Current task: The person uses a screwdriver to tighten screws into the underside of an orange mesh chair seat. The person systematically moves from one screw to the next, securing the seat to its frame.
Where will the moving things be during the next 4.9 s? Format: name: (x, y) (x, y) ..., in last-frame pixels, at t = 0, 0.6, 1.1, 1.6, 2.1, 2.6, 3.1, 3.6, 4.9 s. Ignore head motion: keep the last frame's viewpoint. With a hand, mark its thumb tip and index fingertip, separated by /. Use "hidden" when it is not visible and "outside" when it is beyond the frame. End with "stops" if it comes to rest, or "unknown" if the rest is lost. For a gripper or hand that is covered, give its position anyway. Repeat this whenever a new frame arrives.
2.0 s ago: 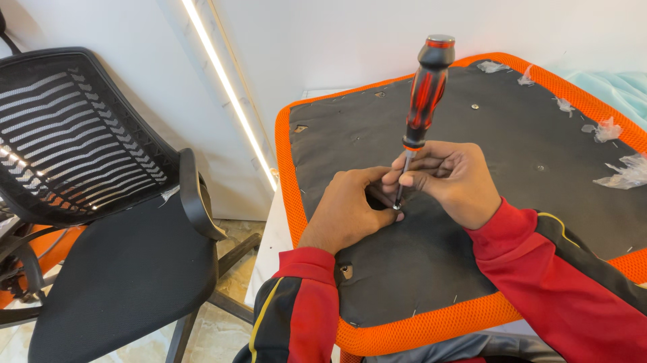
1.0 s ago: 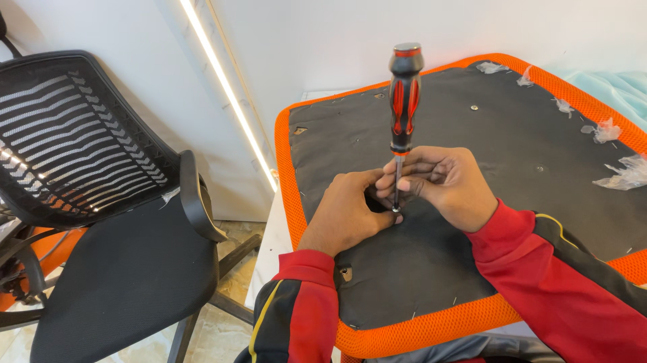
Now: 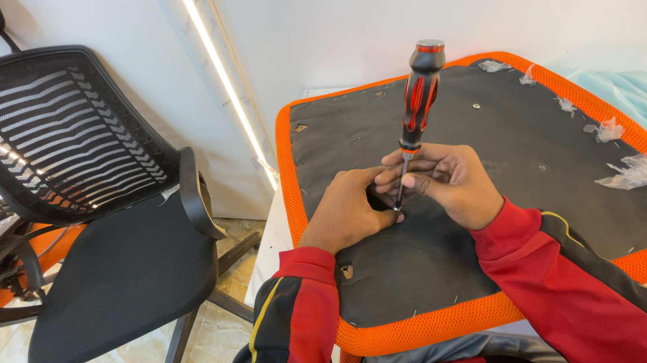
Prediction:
red and black screwdriver: (414, 121) (421, 122) (407, 126) (415, 128) (398, 128) (408, 126) (407, 124) (409, 126) (414, 128)
left hand: (400, 218)/(395, 189) (400, 218)/(395, 191) (400, 218)/(398, 187) (399, 218)/(398, 182) (400, 218)/(397, 188) (387, 209)/(401, 175) (382, 196)/(396, 174) (382, 196)/(398, 172) (368, 197)/(398, 174)

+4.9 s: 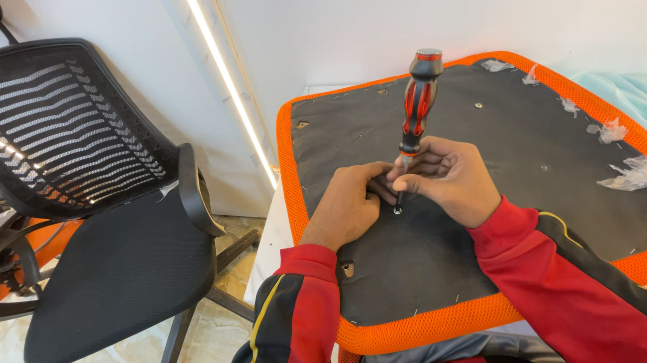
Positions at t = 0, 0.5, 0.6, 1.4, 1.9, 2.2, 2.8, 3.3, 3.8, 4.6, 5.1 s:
red and black screwdriver: (414, 127) (403, 130) (406, 131) (414, 132) (415, 111) (413, 134) (417, 138) (418, 105) (414, 136) (418, 138) (494, 89)
left hand: (368, 196)/(399, 173) (370, 192)/(394, 173) (368, 194)/(398, 170) (371, 145)/(383, 99) (433, 81)/(442, 103) (415, 55)/(425, 121) (434, 60)/(435, 105) (434, 62)/(454, 100) (425, 53)/(434, 107) (422, 51)/(443, 93) (438, 142)/(435, 123)
right hand: (399, 182)/(399, 161) (401, 189)/(390, 171) (399, 188)/(392, 173) (402, 187)/(400, 174) (404, 197)/(402, 175) (405, 200)/(395, 188) (406, 198)/(401, 194) (387, 180)/(389, 143) (400, 200)/(400, 198) (397, 198)/(395, 190) (445, 149)/(444, 140)

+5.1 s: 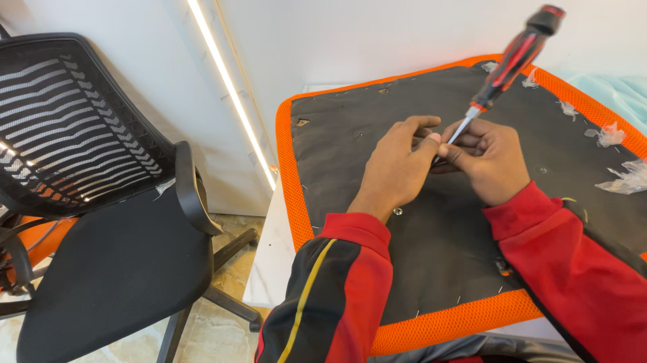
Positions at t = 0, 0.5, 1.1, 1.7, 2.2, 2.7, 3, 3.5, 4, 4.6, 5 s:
red and black screwdriver: (489, 91) outside outside (566, 64) (574, 67) (544, 67) (539, 70) (555, 64) (551, 66) (537, 69) (532, 66)
orange mesh chair seat with black underside: (466, 190) (466, 190) (463, 178) (481, 215) (469, 222) stops
small silver screw: (475, 108) (475, 108) (475, 108) (475, 108) (475, 108) (494, 127) (507, 140) stops
left hand: (435, 142)/(431, 123) (522, 194)/(501, 143) (554, 200)/(533, 141) (574, 260)/(547, 190) (501, 152)/(496, 132) (506, 156)/(502, 131) (507, 157)/(501, 131) (505, 157)/(498, 133) (505, 157)/(500, 131) stops
right hand: (441, 149)/(440, 140) outside/(643, 74) (581, 121)/(577, 121) (517, 112)/(518, 106) (520, 117)/(523, 116) (508, 123)/(518, 120) (511, 123)/(512, 119) (518, 119)/(515, 106) (522, 114)/(512, 110) (515, 111)/(512, 108) (514, 112)/(514, 105)

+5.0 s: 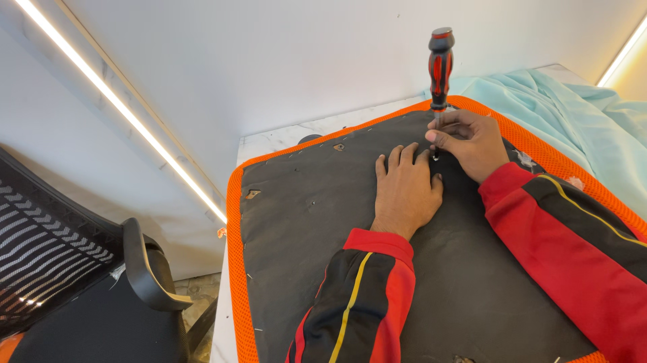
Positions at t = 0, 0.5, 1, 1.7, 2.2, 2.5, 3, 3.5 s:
red and black screwdriver: (439, 92) (452, 89) (442, 90) (452, 86) (459, 85) (451, 85) (458, 83) (448, 86)

